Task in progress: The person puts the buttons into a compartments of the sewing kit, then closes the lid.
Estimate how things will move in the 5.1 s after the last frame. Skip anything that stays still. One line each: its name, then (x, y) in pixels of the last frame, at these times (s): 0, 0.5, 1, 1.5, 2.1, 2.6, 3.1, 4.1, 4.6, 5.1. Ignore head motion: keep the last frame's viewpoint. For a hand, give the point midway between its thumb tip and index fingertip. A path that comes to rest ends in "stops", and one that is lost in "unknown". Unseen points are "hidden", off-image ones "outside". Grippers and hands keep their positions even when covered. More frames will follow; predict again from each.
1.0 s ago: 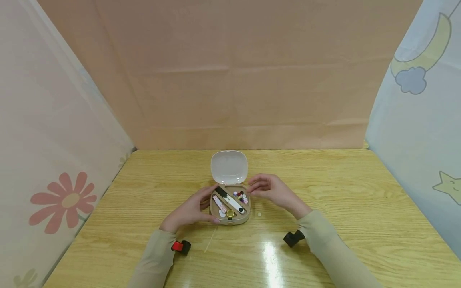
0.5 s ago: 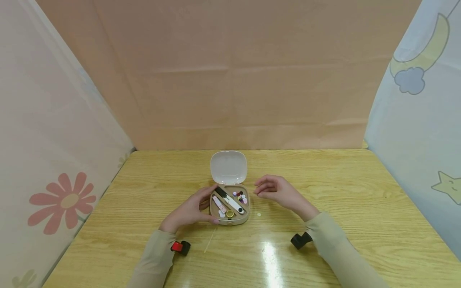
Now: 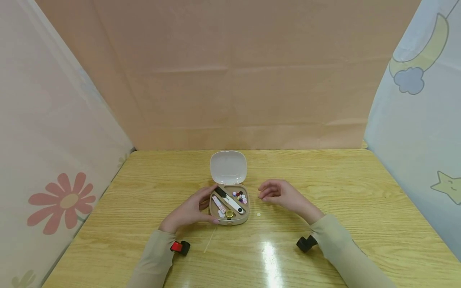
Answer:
small pale yellow button: (259, 214) (259, 214) (259, 214) (259, 214) (259, 214) (259, 214) (258, 215) (260, 212) (260, 206) (259, 199)
right hand: (265, 197) (266, 201) (264, 206) (263, 209) (261, 211) (261, 212) (261, 212) (263, 210) (263, 204) (263, 196)

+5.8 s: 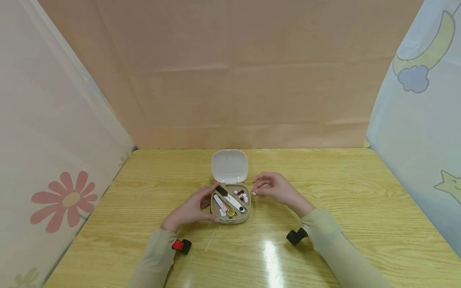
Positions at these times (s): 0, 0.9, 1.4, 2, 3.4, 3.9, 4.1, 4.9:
small pale yellow button: (254, 194) (239, 188) stops
right hand: (258, 188) (244, 185) (242, 185) (243, 185) (259, 183) (269, 179) (271, 177) (266, 167)

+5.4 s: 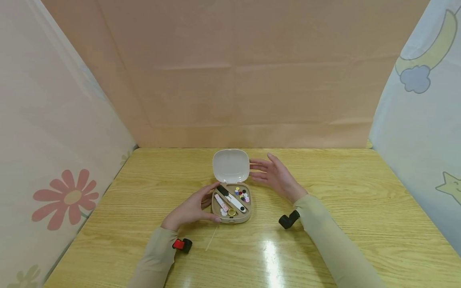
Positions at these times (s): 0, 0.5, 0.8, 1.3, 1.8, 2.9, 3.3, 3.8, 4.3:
white hinged sewing kit lid: (231, 166) (231, 165) (231, 167) (231, 172) (231, 183) (232, 199) stops
right hand: (263, 159) (264, 155) (266, 156) (268, 162) (267, 168) (250, 183) (240, 196) (234, 207) (232, 209)

